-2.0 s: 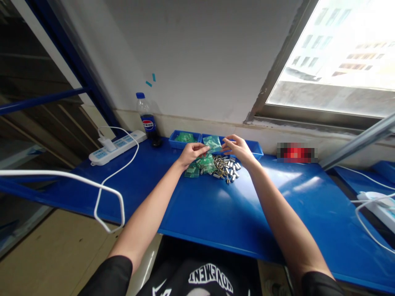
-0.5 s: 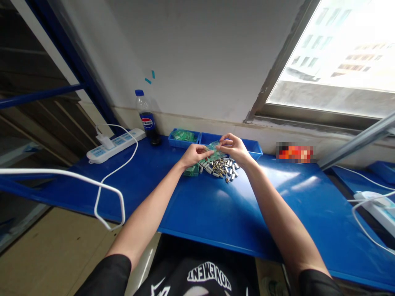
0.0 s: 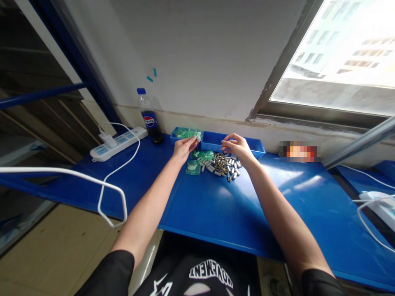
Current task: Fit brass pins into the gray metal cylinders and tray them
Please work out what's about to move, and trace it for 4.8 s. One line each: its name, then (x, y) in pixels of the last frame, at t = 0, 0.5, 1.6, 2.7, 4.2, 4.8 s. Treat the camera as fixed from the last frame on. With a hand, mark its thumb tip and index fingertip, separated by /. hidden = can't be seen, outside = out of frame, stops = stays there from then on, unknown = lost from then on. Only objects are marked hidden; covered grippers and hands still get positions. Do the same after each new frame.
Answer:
small green plastic bag: (205, 156) (205, 156) (204, 135) hidden hidden hidden
small green plastic bag: (193, 168) (193, 168) (193, 168) (203, 146) hidden hidden
small green plastic bag: hidden hidden (203, 156) (203, 156) (203, 146) (205, 132)
left hand: (197, 137)/(197, 140) (201, 155)/(200, 149) (195, 146)/(192, 146) (202, 154)/(198, 149) (200, 142)/(202, 143) (196, 145)/(197, 147)
right hand: (220, 141)/(225, 141) (217, 144)/(220, 144) (204, 138)/(206, 139) (203, 150)/(202, 151) (207, 137)/(206, 139) (204, 134)/(207, 133)

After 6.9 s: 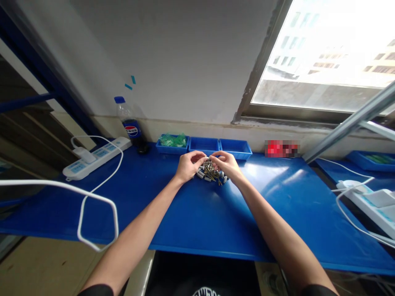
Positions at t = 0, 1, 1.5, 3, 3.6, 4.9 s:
gray metal cylinder: (208, 158) (206, 147) (206, 147) (206, 147) hidden hidden
gray metal cylinder: hidden hidden hidden (192, 171) (204, 166) hidden
left hand: (209, 160)/(207, 159) (191, 169)/(190, 168) (194, 159)/(194, 160) (190, 174)/(191, 171) (203, 168)/(201, 165) (203, 163)/(202, 157)
right hand: (209, 158)/(211, 159) (216, 158)/(214, 155) (213, 160)/(212, 157) (211, 163)/(210, 153) (207, 166)/(206, 163) (206, 166)/(206, 161)

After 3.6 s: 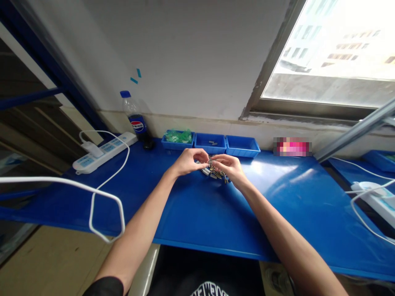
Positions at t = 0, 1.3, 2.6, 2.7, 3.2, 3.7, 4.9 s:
left hand: (209, 165)/(207, 162) (209, 160)/(208, 153) (195, 164)/(197, 164) (195, 163)/(198, 162) (211, 162)/(208, 148) (200, 160)/(205, 159) (210, 159)/(207, 154)
right hand: (213, 163)/(212, 160) (212, 162)/(211, 157) (217, 157)/(216, 151) (217, 157)/(216, 151) (212, 163)/(210, 158) (217, 160)/(217, 148) (213, 163)/(211, 157)

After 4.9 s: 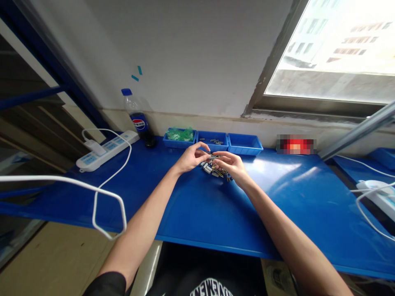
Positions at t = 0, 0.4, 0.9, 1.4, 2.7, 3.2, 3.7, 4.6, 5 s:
left hand: (212, 157)/(209, 152) (208, 160)/(207, 157) (200, 162)/(204, 159) (213, 157)/(209, 152) (202, 163)/(206, 161) (213, 158)/(206, 148) (209, 160)/(208, 157) (213, 160)/(209, 159) (216, 160)/(210, 157)
right hand: (215, 161)/(213, 155) (218, 159)/(216, 154) (224, 157)/(224, 143) (215, 160)/(215, 154) (218, 159)/(217, 150) (215, 161)/(213, 155) (215, 161)/(216, 159) (220, 155)/(219, 148) (216, 158)/(213, 156)

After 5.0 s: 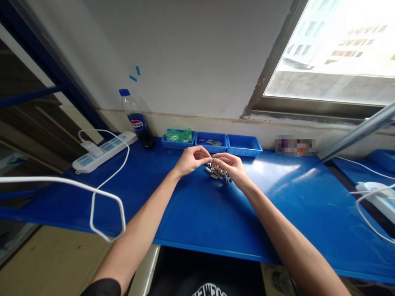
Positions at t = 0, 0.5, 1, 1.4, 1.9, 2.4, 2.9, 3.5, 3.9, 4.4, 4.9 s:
brass pin: hidden hidden hidden hidden hidden hidden (225, 151) (242, 140) hidden hidden hidden
left hand: (215, 162)/(209, 158) (209, 157)/(207, 160) (208, 162)/(211, 162) (214, 168)/(214, 167) (209, 165)/(212, 165) (209, 156)/(212, 155) (224, 155)/(224, 151) (210, 162)/(216, 161) (210, 161)/(217, 160) (210, 160)/(218, 159) (229, 155)/(231, 153)
right hand: (215, 160)/(212, 158) (219, 158)/(219, 146) (229, 158)/(228, 154) (228, 157)/(224, 155) (228, 150)/(225, 149) (227, 157)/(224, 155) (227, 152)/(225, 154) (242, 142)/(241, 139) (236, 145)/(235, 143) (232, 150)/(230, 148) (229, 157)/(227, 155)

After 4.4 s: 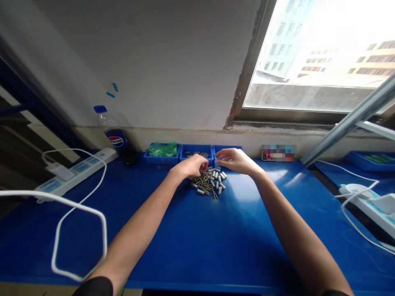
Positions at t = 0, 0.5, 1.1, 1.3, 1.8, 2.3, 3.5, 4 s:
brass pin: hidden (213, 166) (227, 153) (229, 152) hidden hidden hidden hidden
left hand: (196, 174)/(205, 173) (213, 168)/(215, 166) (202, 179)/(205, 173) (200, 178)/(205, 175) (199, 175)/(206, 174) (199, 172)/(206, 170) (195, 177)/(200, 174) (194, 175)/(201, 174)
right hand: (217, 162)/(215, 160) (214, 171)/(212, 168) (225, 154)/(227, 154) (228, 152)/(229, 152) (222, 158)/(222, 158) (219, 162)/(219, 161) (230, 153)/(230, 151) (221, 161)/(220, 159)

